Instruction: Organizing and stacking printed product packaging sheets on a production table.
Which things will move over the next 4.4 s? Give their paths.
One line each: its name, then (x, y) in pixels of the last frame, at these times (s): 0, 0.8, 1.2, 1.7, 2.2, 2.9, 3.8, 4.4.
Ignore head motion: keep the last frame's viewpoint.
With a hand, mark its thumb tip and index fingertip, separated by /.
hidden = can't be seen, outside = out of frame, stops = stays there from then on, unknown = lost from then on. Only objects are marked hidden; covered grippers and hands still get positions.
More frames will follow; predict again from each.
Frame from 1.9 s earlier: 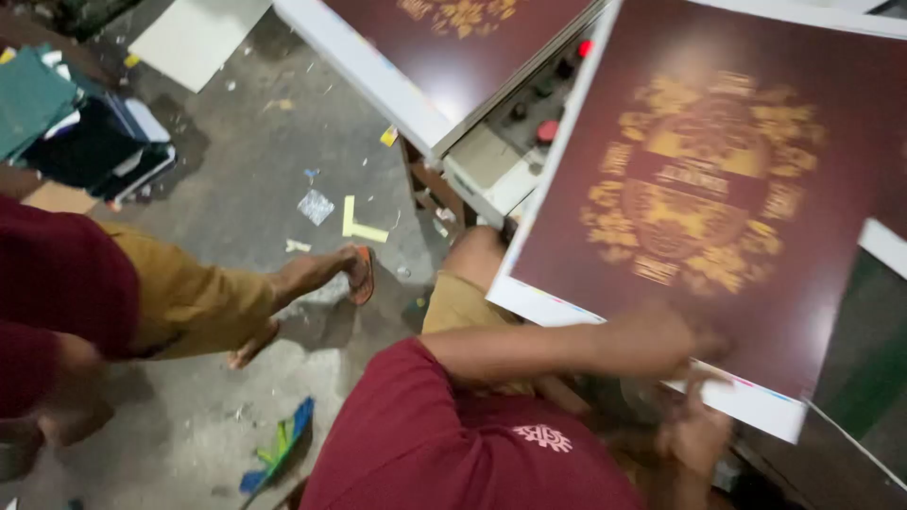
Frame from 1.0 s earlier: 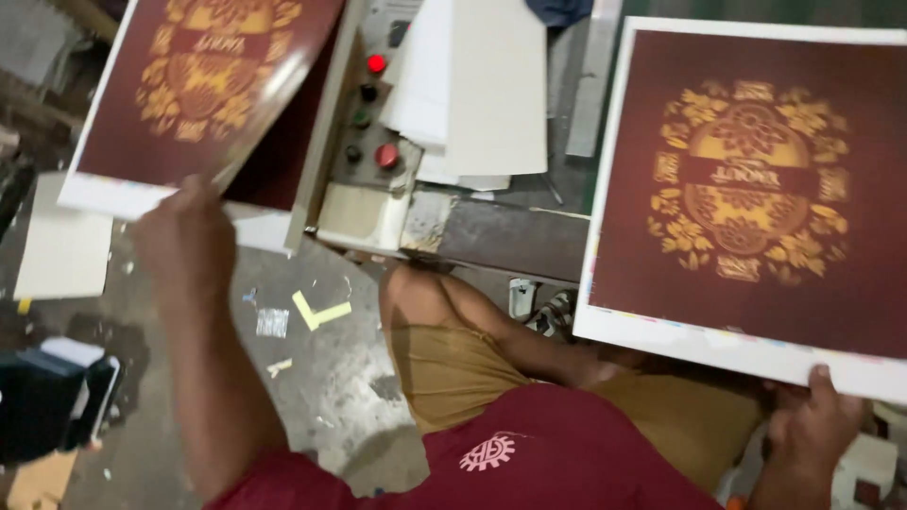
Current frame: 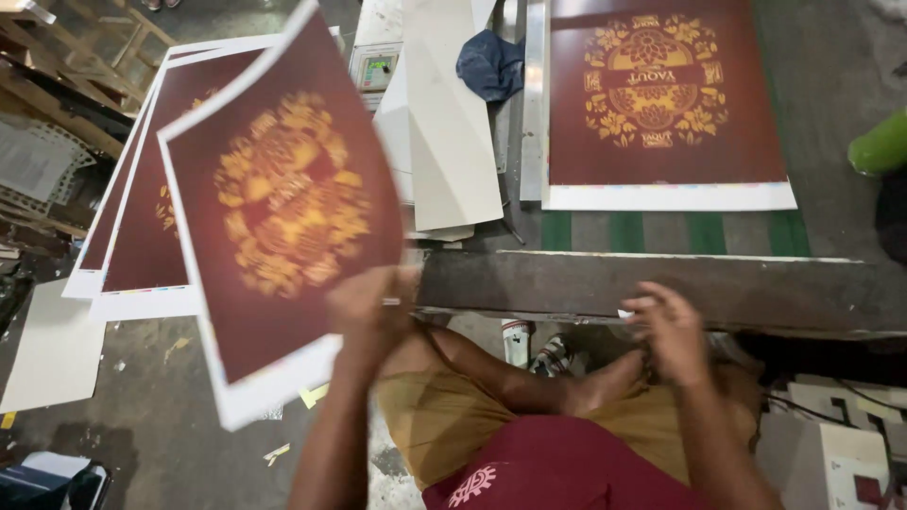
maroon and gold printed sheet: (288, 194) (582, 184) (678, 191) (673, 166) (651, 93) (651, 93) (651, 93) hidden
maroon and gold printed sheet: (159, 198) (159, 198) (243, 143) (313, 160) (310, 169) (465, 203) (683, 211) (666, 177)
maroon and gold printed sheet: hidden hidden hidden (216, 146) (216, 146) (216, 146) (215, 134) (298, 166)
left hand: (408, 272)/(401, 283) (360, 282)/(340, 259) (307, 284)/(299, 290) (390, 273)/(383, 290) (399, 278)/(396, 285) (548, 304)/(532, 293) (274, 275)/(262, 274) (351, 266)/(347, 286)
right hand: (646, 302)/(642, 286) (717, 318)/(717, 304) (799, 369)/(798, 359) (755, 326)/(756, 317) (743, 304)/(753, 289) (605, 316)/(596, 313) (805, 378)/(791, 367) (764, 326)/(771, 314)

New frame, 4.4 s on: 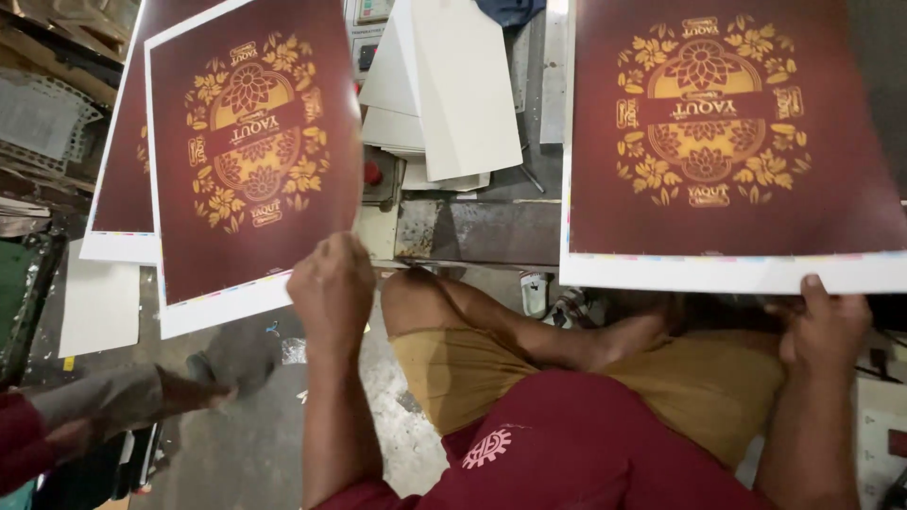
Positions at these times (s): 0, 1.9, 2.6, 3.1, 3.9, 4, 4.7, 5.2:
maroon and gold printed sheet: (704, 111) outside hidden hidden hidden hidden hidden hidden
maroon and gold printed sheet: (255, 135) (677, 133) (719, 143) (704, 63) outside outside outside hidden
maroon and gold printed sheet: (128, 142) (128, 142) (248, 121) (250, 140) (410, 174) (422, 175) (656, 136) (690, 145)
maroon and gold printed sheet: hidden hidden (97, 149) (97, 149) (97, 149) (97, 149) (97, 149) (140, 101)
left hand: (349, 234)/(347, 255) (280, 242)/(235, 238) (325, 233)/(321, 252) (375, 236)/(368, 257) (621, 267)/(595, 273) (625, 281)/(599, 266) (278, 245)/(237, 249) (204, 235)/(210, 260)
right hand: (808, 277)/(819, 263) (814, 300)/(811, 282) (809, 316)/(827, 297) (783, 204)/(789, 191) (563, 308)/(567, 280) (583, 294)/(586, 279) (849, 286)/(848, 267) (833, 337)/(842, 322)

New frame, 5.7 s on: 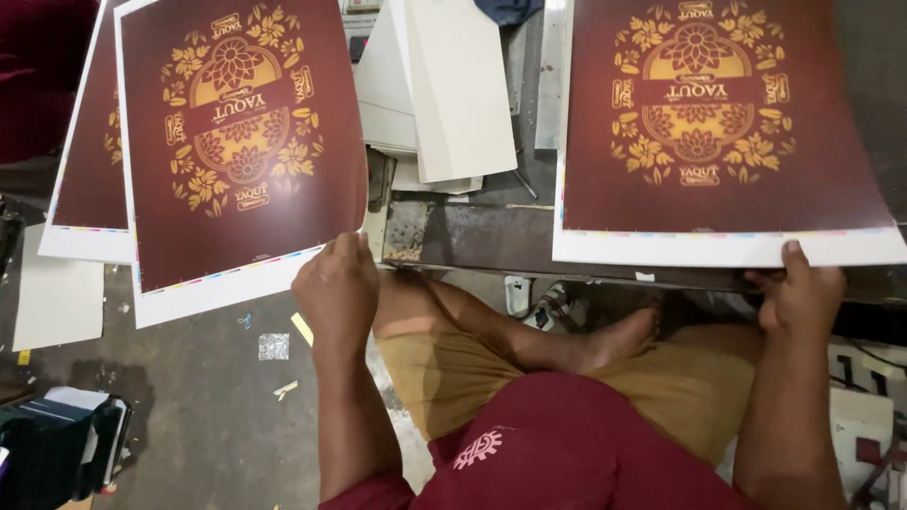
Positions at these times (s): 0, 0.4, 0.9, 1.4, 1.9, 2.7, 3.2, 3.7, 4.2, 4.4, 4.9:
maroon and gold printed sheet: (697, 93) (712, 13) (712, 13) (712, 13) (712, 13) hidden hidden hidden hidden hidden hidden
maroon and gold printed sheet: (241, 111) (230, 130) (433, 174) (598, 145) (713, 163) (712, 95) (735, 20) (735, 20) (735, 20) (735, 20) hidden
maroon and gold printed sheet: (96, 135) (96, 135) (96, 135) (96, 135) (191, 84) (316, 148) hidden (499, 156) (671, 147) (720, 162) (719, 159)
maroon and gold printed sheet: hidden hidden hidden hidden hidden (164, 107) (164, 107) (164, 107) (164, 107) (187, 89) (332, 88)
left hand: (360, 234)/(353, 255) (388, 250)/(382, 260) (617, 288)/(595, 287) (323, 226)/(315, 210) (267, 251)/(239, 250) (369, 224)/(360, 249) (507, 254)/(499, 261) (537, 259)/(524, 247) (275, 242)/(227, 236) (265, 249)/(239, 249) (280, 225)/(276, 252)
right hand: (790, 241)/(800, 225) (757, 249)/(769, 235) (574, 299)/(578, 281) (735, 278)/(743, 260) (820, 339)/(847, 315) (795, 239)/(808, 223) (625, 286)/(625, 263) (610, 286)/(606, 276) (778, 311)/(787, 299) (818, 335)/(832, 316) (798, 331)/(806, 320)

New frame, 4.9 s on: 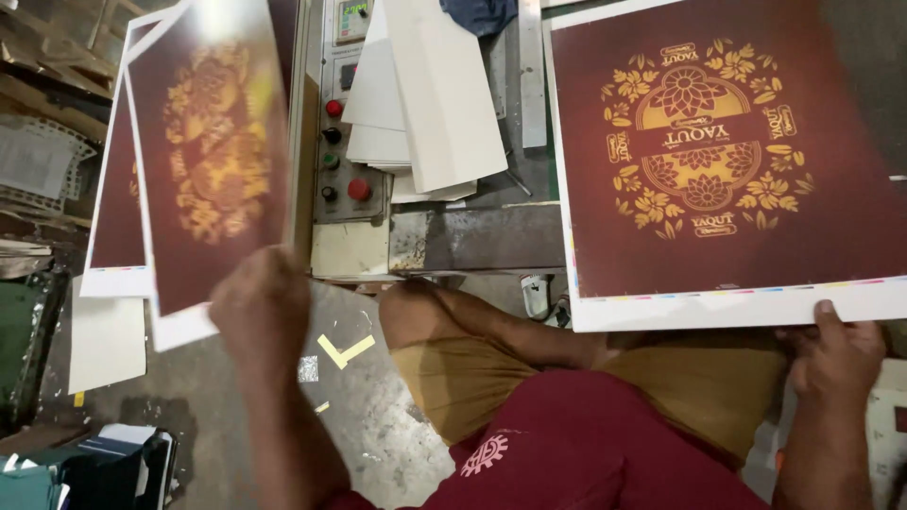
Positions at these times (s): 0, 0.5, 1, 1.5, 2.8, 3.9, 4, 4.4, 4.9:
maroon and gold printed sheet: (697, 137) (664, 77) (626, 15) (626, 15) hidden hidden hidden hidden hidden
maroon and gold printed sheet: (215, 142) (214, 187) (285, 188) (460, 167) (689, 126) (631, 5) stops
maroon and gold printed sheet: (119, 177) (119, 177) (119, 177) (119, 177) (209, 146) (361, 179) (404, 167) (522, 127) (662, 124)
maroon and gold printed sheet: hidden hidden hidden hidden (108, 165) (108, 165) (108, 165) (108, 165) (159, 128)
left hand: (281, 249)/(279, 276) (386, 239)/(380, 255) (469, 246)/(466, 247) (558, 264)/(540, 243) (304, 232)/(299, 256) (570, 243)/(561, 225) (589, 257)/(578, 234) (342, 244)/(336, 224) (265, 287)/(229, 299)
right hand: (819, 302)/(826, 290) (779, 208)/(783, 197) (637, 265)/(635, 245) (626, 273)/(622, 270) (811, 289)/(821, 275) (552, 309)/(551, 271) (561, 305)/(561, 274) (688, 257)/(688, 239) (824, 285)/(829, 270)

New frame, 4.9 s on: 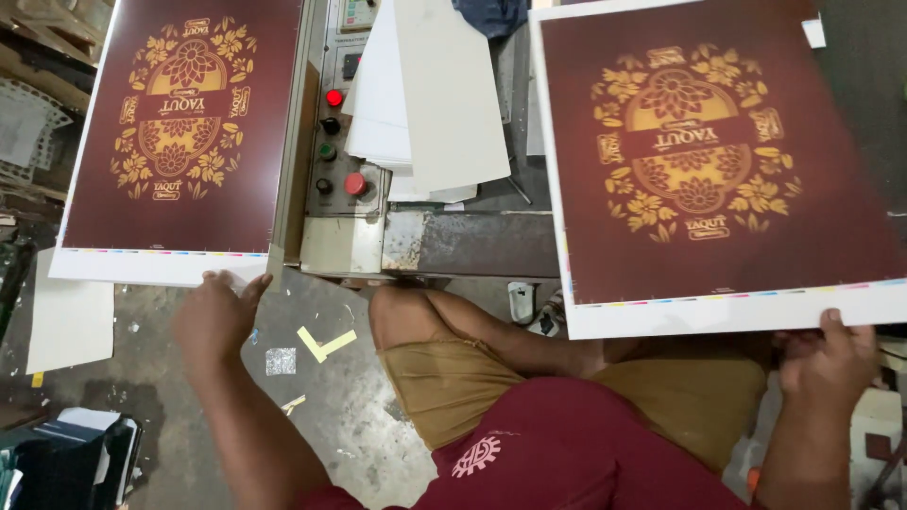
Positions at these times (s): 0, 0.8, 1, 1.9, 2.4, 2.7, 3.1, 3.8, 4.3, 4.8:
maroon and gold printed sheet: (685, 142) (688, 115) (678, 95) (681, 33) (681, 33) (681, 33) hidden hidden hidden hidden
maroon and gold printed sheet: (181, 108) (267, 157) (265, 163) (433, 194) (584, 140) (672, 139) (701, 152) (671, 85) (667, 21) (667, 21)
maroon and gold printed sheet: hidden (121, 152) (121, 152) (121, 152) (121, 152) (150, 116) (176, 109) (232, 188) (285, 224) (476, 157)
left hand: (265, 278)/(226, 287) (377, 240)/(365, 261) (390, 240)/(380, 259) (611, 289)/(590, 277) (307, 224)/(294, 218) (276, 259)/(236, 261) (184, 239)/(183, 259) (383, 231)/(373, 248) (485, 255)/(475, 263) (554, 273)/(543, 258)
right hand: (822, 311)/(828, 296) (785, 270)/(792, 255) (785, 243)/(785, 234) (573, 306)/(573, 298) (732, 275)/(739, 253) (800, 305)/(819, 277) (809, 325)/(820, 306) (765, 223)/(766, 215) (635, 279)/(632, 259) (611, 284)/(609, 280)

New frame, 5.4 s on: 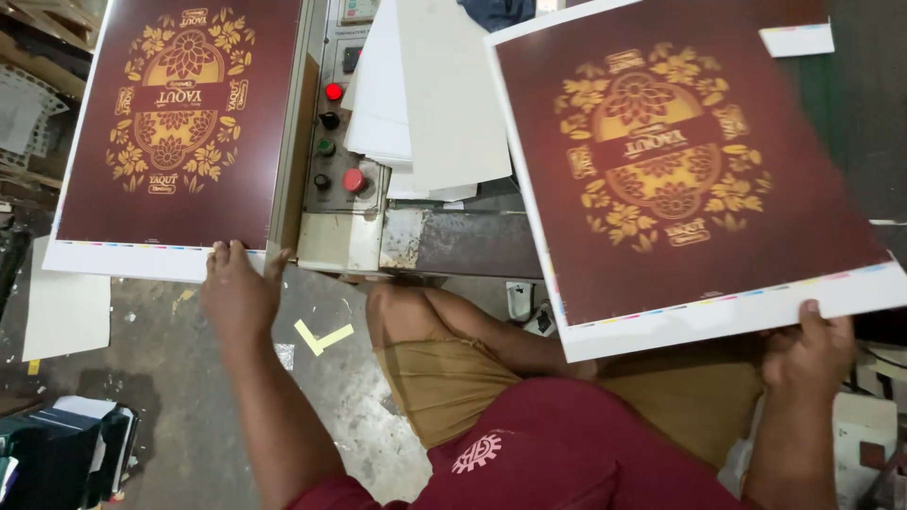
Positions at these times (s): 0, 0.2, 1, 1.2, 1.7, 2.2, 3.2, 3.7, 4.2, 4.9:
maroon and gold printed sheet: (652, 149) (699, 154) (690, 100) (685, 79) (761, 11) (761, 11) (761, 11) hidden hidden hidden
maroon and gold printed sheet: (180, 99) (179, 103) (238, 137) (253, 144) (388, 191) (545, 170) (735, 175) (712, 101) (822, 1) (822, 1)
maroon and gold printed sheet: hidden hidden (100, 148) (100, 148) (100, 148) (100, 148) (190, 107) (178, 111) (250, 142) (523, 159)
left hand: (280, 251)/(229, 242) (265, 260)/(234, 253) (333, 232)/(330, 250) (362, 232)/(352, 254) (515, 262)/(510, 254) (498, 255)/(493, 227) (234, 211)/(229, 231) (263, 236)/(259, 247) (352, 233)/(355, 230) (513, 281)/(500, 251)
right hand: (803, 301)/(805, 288) (829, 325)/(835, 307) (783, 252)/(785, 242) (782, 223)/(781, 210) (597, 294)/(594, 271) (636, 290)/(627, 284) (762, 306)/(759, 300) (750, 227)/(749, 222) (677, 261)/(673, 243) (619, 272)/(612, 267)

